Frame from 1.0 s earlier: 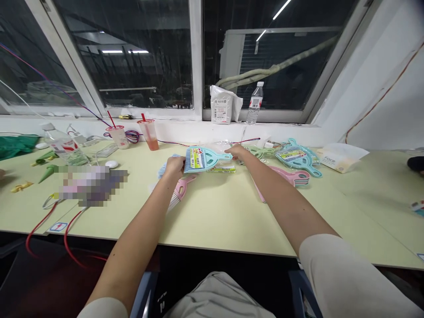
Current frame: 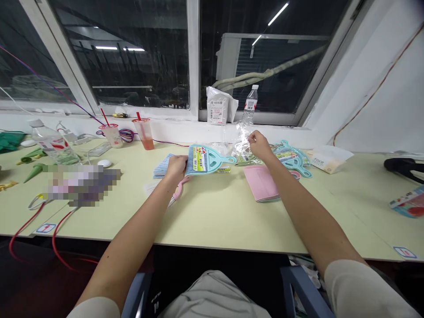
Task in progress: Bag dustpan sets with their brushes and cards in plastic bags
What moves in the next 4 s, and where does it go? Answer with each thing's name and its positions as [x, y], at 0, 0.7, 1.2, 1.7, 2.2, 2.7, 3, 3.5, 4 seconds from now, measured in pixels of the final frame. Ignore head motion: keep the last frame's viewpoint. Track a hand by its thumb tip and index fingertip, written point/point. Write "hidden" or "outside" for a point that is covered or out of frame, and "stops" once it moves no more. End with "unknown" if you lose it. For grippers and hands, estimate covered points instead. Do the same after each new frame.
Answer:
blue dustpan set with brush and card: [207, 160] [204, 159] [202, 158] [205, 157] [210, 159] [213, 160] [215, 160] [216, 158] [219, 162]
clear plastic bag: [242, 144] [246, 154] [243, 155] [235, 157] [239, 161] [238, 162] [237, 162] [236, 161] [229, 162]
left hand: [191, 159]/[190, 157] [189, 157]/[185, 156] [188, 157]/[185, 155] [190, 157]/[190, 155] [194, 159]/[195, 156] [199, 160]/[199, 158] [201, 159]/[203, 158] [201, 154]/[205, 155] [202, 159]/[202, 158]
right hand: [245, 142]/[248, 140] [254, 147]/[261, 147] [252, 153]/[258, 152] [244, 156]/[248, 156] [244, 160]/[237, 153] [239, 151]/[235, 152] [238, 154]/[235, 152] [238, 156]/[236, 152] [241, 156]/[239, 153]

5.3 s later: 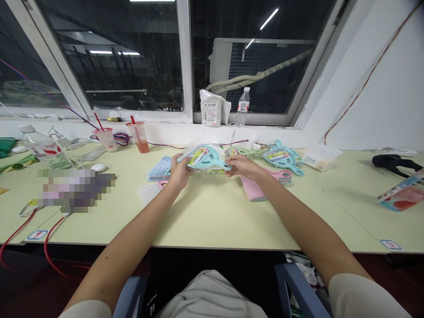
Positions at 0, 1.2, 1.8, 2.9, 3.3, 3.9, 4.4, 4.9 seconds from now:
blue dustpan set with brush and card: [207, 160] [216, 197] [216, 199] [218, 202] stops
clear plastic bag: [207, 158] [216, 196] [216, 197] [217, 201] stops
left hand: [192, 157]/[183, 153] [201, 183]/[207, 179] [210, 180]/[212, 176] [201, 192]/[213, 190] [210, 193]/[217, 194] stops
right hand: [225, 163]/[227, 163] [231, 183]/[225, 178] [226, 180]/[223, 179] [228, 187]/[222, 189] [227, 188]/[224, 191] [222, 189]/[221, 193] [229, 186]/[229, 190] [229, 186]/[229, 189]

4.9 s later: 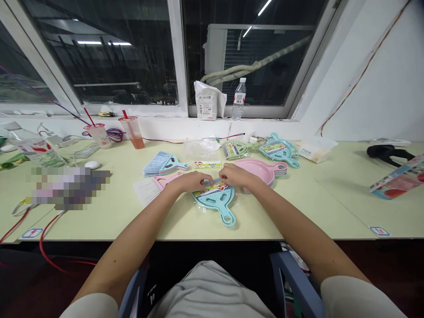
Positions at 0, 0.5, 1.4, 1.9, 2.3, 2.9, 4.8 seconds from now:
blue dustpan set with brush and card: [215, 198] [215, 198] [215, 195] [217, 193] [216, 193] [208, 185] [235, 148]
clear plastic bag: [213, 196] [214, 196] [213, 193] [215, 191] [215, 191] [206, 185] [234, 148]
left hand: [204, 187]/[212, 187] [203, 189]/[205, 189] [199, 183]/[204, 185] [189, 184]/[195, 185] [190, 185]/[193, 187] [182, 189]/[188, 189] [185, 165]/[190, 166]
right hand: [225, 180]/[225, 183] [227, 180]/[226, 181] [230, 179]/[227, 179] [234, 179]/[229, 178] [233, 179]/[229, 178] [216, 190]/[229, 191] [248, 147]/[249, 143]

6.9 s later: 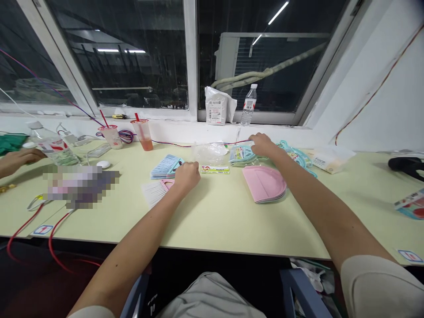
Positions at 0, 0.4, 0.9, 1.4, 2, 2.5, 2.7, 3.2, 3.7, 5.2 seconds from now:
pink brush with white bristles: [159, 190] [170, 195] [199, 194] [200, 200] [194, 189] [214, 197] [215, 198] [212, 199] [210, 203] [210, 203]
pink dustpan: [264, 183] [264, 183] [264, 183] [266, 181] [252, 167] [216, 204] [218, 204] [217, 203] [214, 204] [215, 206]
left hand: [195, 170]/[197, 171] [184, 186]/[180, 188] [224, 194]/[222, 196] [219, 196]/[219, 198] [210, 176]/[211, 180] [237, 187]/[231, 188] [235, 187]/[231, 189] [225, 184]/[230, 182] [230, 188]/[226, 189] [224, 181]/[224, 183]
right hand: [252, 147]/[249, 140] [221, 185]/[218, 189] [227, 195]/[221, 189] [295, 183]/[283, 173] [274, 167]/[268, 164] [235, 195]/[230, 183] [237, 195]/[231, 178] [234, 188]/[234, 192] [230, 186]/[230, 183] [228, 191]/[227, 191]

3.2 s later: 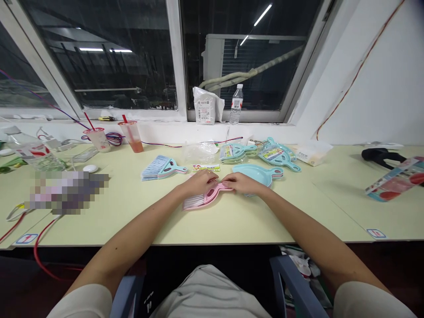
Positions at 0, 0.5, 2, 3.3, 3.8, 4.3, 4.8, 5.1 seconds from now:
pink brush with white bristles: [203, 196] [201, 200] [201, 200] [210, 196] stops
pink dustpan: [207, 200] [204, 201] [205, 203] [215, 200] stops
yellow-green printed card: hidden hidden [208, 167] [210, 170] [211, 168] [211, 169] [209, 168] [204, 197]
left hand: [215, 181]/[220, 179] [219, 185]/[216, 186] [214, 179]/[215, 181] [205, 175]/[206, 175] [204, 174]/[206, 172] [204, 174]/[207, 166] [196, 167]/[204, 167] [201, 189]/[209, 194]
right hand: [223, 185]/[224, 188] [219, 183]/[220, 180] [218, 188]/[217, 188] [230, 188]/[226, 188] stops

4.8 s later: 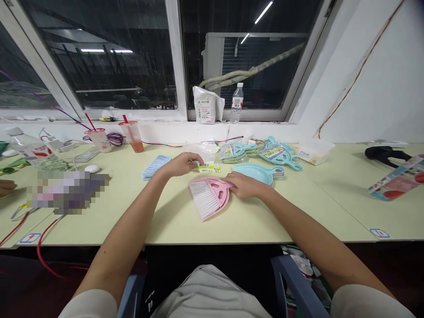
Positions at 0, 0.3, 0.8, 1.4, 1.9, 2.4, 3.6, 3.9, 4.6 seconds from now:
yellow-green printed card: [208, 168] [203, 197] [207, 202] [206, 201] [202, 197] [198, 198] [194, 201] stops
clear plastic bag: hidden hidden hidden hidden hidden [198, 152] [231, 168] [227, 172] [227, 170]
left hand: [196, 167]/[204, 167] [200, 189]/[209, 193] [202, 192]/[216, 199] [207, 198]/[210, 193] [199, 166]/[201, 168] [185, 154]/[186, 154] [216, 166]/[212, 165] [216, 166]/[213, 168] [212, 164]/[211, 161]
right hand: [229, 187]/[225, 189] [229, 188]/[225, 188] [229, 188]/[226, 189] [229, 188]/[224, 187] [230, 192]/[226, 190] [224, 199]/[227, 196] [235, 163]/[232, 155] [232, 166]/[228, 157] [232, 165]/[227, 159]

